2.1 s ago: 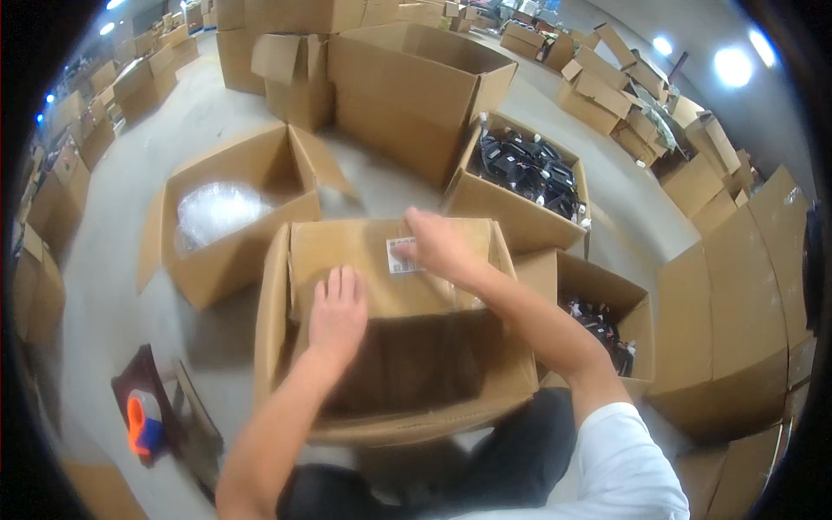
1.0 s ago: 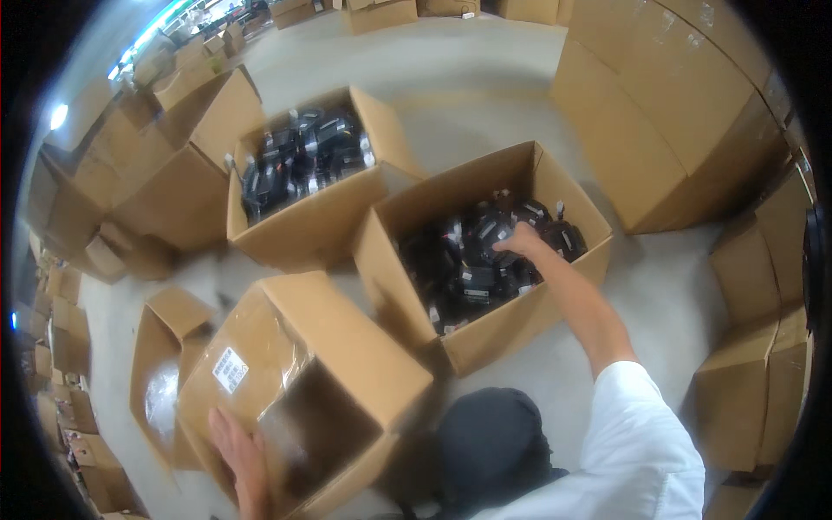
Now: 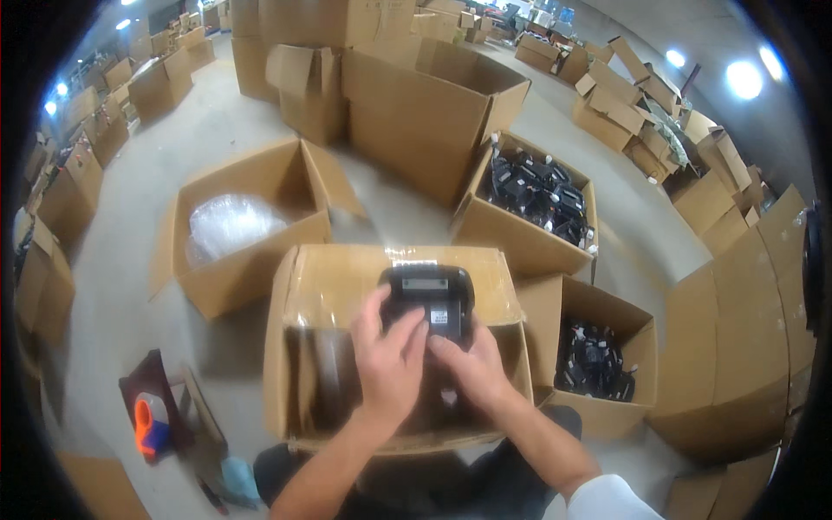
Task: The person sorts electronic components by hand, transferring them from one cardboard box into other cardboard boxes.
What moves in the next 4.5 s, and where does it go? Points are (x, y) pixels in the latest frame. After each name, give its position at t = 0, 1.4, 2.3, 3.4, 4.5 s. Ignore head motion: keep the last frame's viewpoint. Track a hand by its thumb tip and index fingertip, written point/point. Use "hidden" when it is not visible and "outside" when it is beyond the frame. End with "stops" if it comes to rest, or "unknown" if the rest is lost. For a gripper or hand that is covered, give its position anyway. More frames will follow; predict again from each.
black electronic module with wires: (428, 304) (432, 318) (431, 322) (433, 325) (437, 335)
small white sticker: (439, 315) (436, 322) (434, 327) (436, 332) (430, 347)
left hand: (418, 328)/(418, 312) (421, 326)/(422, 315) (422, 329)/(427, 318) (428, 333)/(429, 325) (415, 345)/(421, 344)
right hand: (434, 336)/(443, 309) (437, 343)/(447, 301) (436, 348)/(449, 303) (440, 349)/(454, 306) (439, 365)/(452, 315)

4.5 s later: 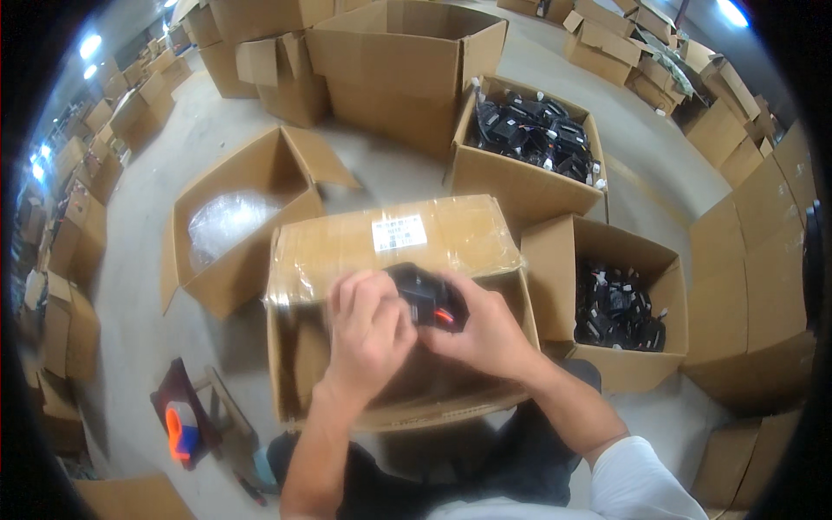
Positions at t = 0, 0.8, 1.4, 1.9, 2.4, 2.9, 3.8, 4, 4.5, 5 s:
black electronic module with wires: (419, 299) (419, 302) (422, 298) (424, 308) (413, 322) (410, 329) (411, 329) (409, 331) (415, 337) (422, 339)
small white sticker: (412, 313) (410, 316) (417, 313) (378, 279) (347, 252) (364, 252) (364, 250) (367, 250) hidden hidden
left hand: (397, 312)/(399, 311) (397, 317)/(398, 313) (405, 316)/(407, 309) (399, 335)/(396, 332) (342, 257)/(338, 254) (365, 251)/(360, 256) (364, 242)/(357, 255) (365, 245)/(358, 259) (345, 305)/(345, 274) (315, 135)/(298, 150)
right hand: (425, 332)/(434, 274) (425, 333)/(432, 276) (431, 329)/(437, 279) (430, 342)/(428, 291) (430, 342)/(430, 298) (427, 348)/(429, 315) (432, 347)/(432, 316) (431, 347)/(430, 317) (431, 354)/(428, 327) (437, 360)/(439, 322)

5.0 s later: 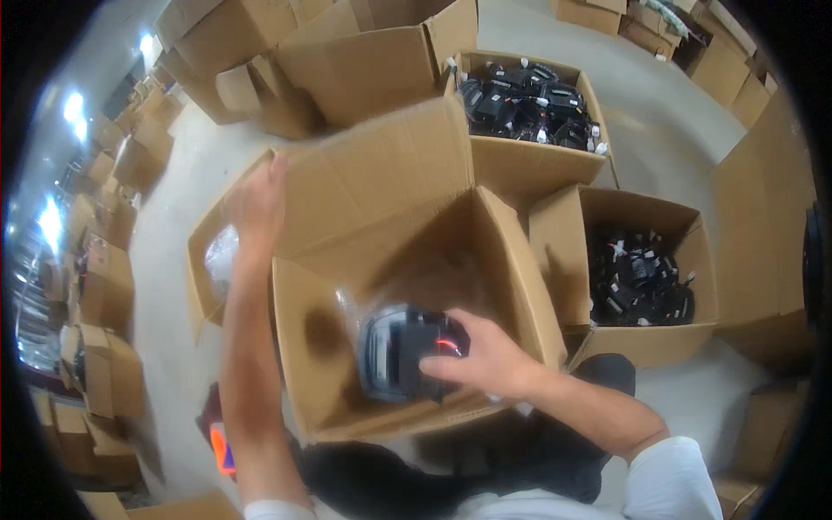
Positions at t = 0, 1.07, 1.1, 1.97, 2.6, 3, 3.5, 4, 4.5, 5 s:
cardboard box with white label: (410, 305) (400, 320) (400, 320) (425, 323) (412, 331) (415, 330) (426, 324) stops
black electronic module with wires: (410, 354) (387, 328) (394, 336) (383, 325) (377, 319) stops
black electronic module with wires: hidden hidden hidden hidden hidden hidden (651, 277) (510, 351) (454, 331) (353, 348)
black electronic module with wires: hidden hidden hidden hidden hidden hidden (637, 253) (421, 308) (359, 336) (348, 307)
left hand: (285, 165)/(275, 182) (318, 325)/(294, 305) (308, 335)/(287, 314) (294, 374)/(300, 363) (276, 372)/(268, 369) (275, 365)/(274, 366) (325, 362)/(302, 329) (443, 336)/(444, 294) (348, 339)/(370, 317) (327, 317)/(359, 297)
right hand: (426, 372)/(431, 331) (371, 322)/(392, 299) (375, 331)/(396, 310) (374, 330)/(367, 311) (607, 257)/(613, 231) (601, 259)/(601, 237) (654, 216)/(649, 214) (395, 272)/(390, 264) (260, 274)/(299, 245) (360, 382)/(320, 308)

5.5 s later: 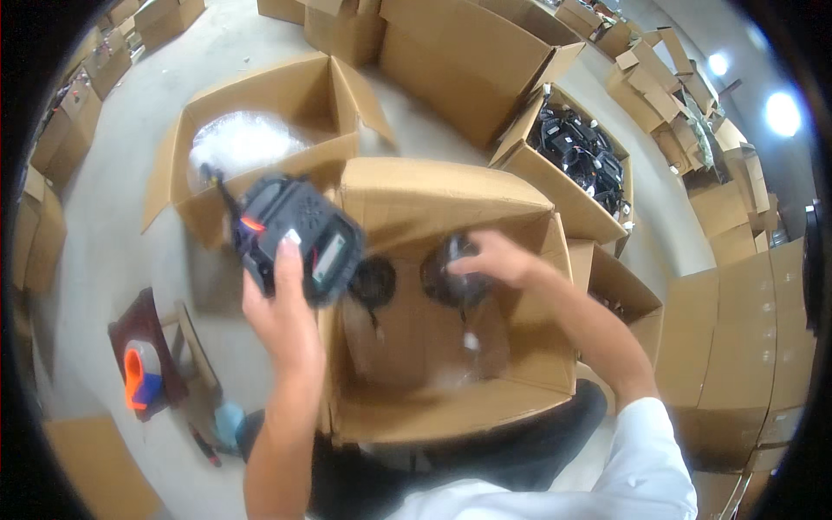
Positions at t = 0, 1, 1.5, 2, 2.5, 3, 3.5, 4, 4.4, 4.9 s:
black electronic module with wires: (455, 270) (416, 275) (403, 277) stops
black electronic module with wires: (299, 240) (422, 276) (441, 280) (461, 281) stops
black electronic module with wires: hidden hidden hidden hidden (615, 324) (639, 303) (612, 312) (690, 327) (574, 415) (558, 349)
black electronic module with purple wires: hidden hidden hidden hidden hidden hidden hidden (647, 310) (507, 411) (475, 294)
black electronic module with wires: hidden hidden hidden hidden hidden hidden hidden (669, 269) (472, 300) (459, 314)
left hand: (288, 241)/(286, 227) (359, 263)/(370, 276) (348, 295)/(348, 290) (463, 424)/(458, 380) (459, 433)/(462, 404) (460, 434)/(460, 405) (473, 434)/(466, 408) (499, 358)/(492, 348) (459, 285)/(454, 268) (460, 307)/(440, 263)
right hand: (457, 265)/(462, 246) (438, 296)/(437, 254) (442, 278)/(453, 261) (544, 251)/(517, 230) (590, 324)/(610, 322) (624, 295)/(620, 294) (588, 303)/(583, 303) (668, 336)/(663, 305) (575, 412)/(537, 354) (547, 284)/(515, 271)

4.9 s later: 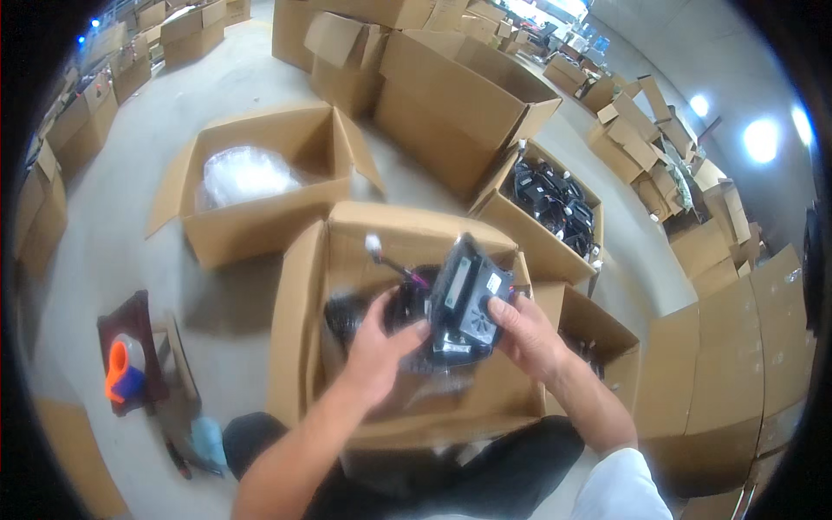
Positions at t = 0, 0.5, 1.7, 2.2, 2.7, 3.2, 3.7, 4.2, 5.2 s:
black electronic module with wires: (472, 296) (469, 301) (353, 395) (330, 385) stops
black electronic module with purple wires: (435, 312) (455, 298) (282, 280) (297, 263) (381, 223) (366, 384) (390, 385) (380, 390) (380, 390)
black electronic module with wires: (422, 331) (429, 331) (264, 239) (340, 326) (260, 275) (278, 301) (316, 294) (300, 309) (450, 376)
left hand: (422, 322)/(408, 290) (433, 327)/(396, 280) (264, 288)/(253, 261) (310, 281)/(314, 260) (243, 266)/(240, 254) (270, 284)/(266, 272) (307, 276)/(304, 265) (295, 297)/(287, 290) (363, 295)/(353, 280)
right hand: (495, 296)/(473, 294) (498, 364)/(537, 279) (347, 383)/(357, 372) (413, 335)/(413, 239) (450, 227)/(465, 215) (389, 370)/(387, 345) (407, 369)/(401, 349) (399, 268)/(396, 280) (453, 378)/(453, 377)

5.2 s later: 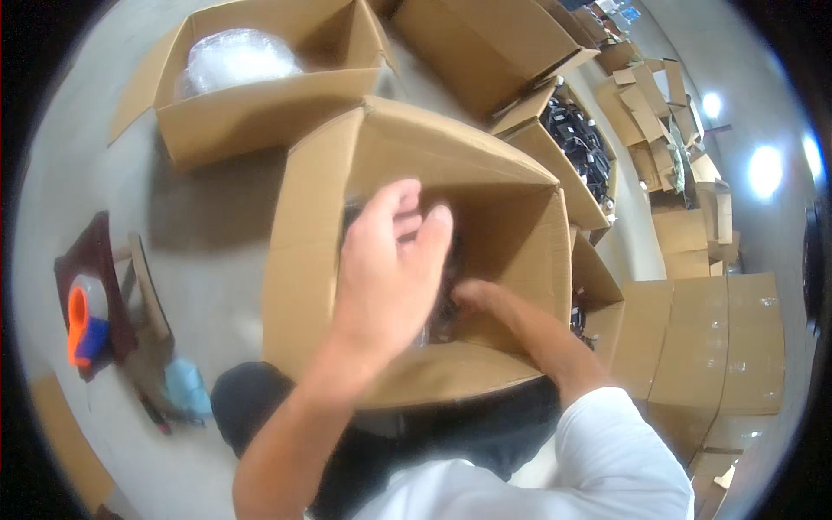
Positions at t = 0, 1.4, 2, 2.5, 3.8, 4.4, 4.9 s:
cardboard box with white label: (422, 266) (422, 266) (425, 248) (430, 263) (500, 292) stops
cardboard box of bubble wrap: (260, 81) (260, 81) (264, 60) (216, 129) (225, 130) stops
clear bubble wrap sheet: (241, 61) (241, 61) (241, 61) (241, 61) (310, 121) (355, 334) (341, 324)
left hand: (445, 212)/(415, 189) (472, 259)/(453, 222) (235, 119)/(224, 88) (186, 197)/(183, 189) outside (429, 271)/(382, 269) (392, 270)/(387, 252)
right hand: (451, 303)/(451, 303) (395, 304)/(381, 284) (426, 400)/(423, 378) (458, 413)/(438, 388) (541, 44)/(501, 6) (554, 388)/(488, 307) (472, 347)/(472, 291)

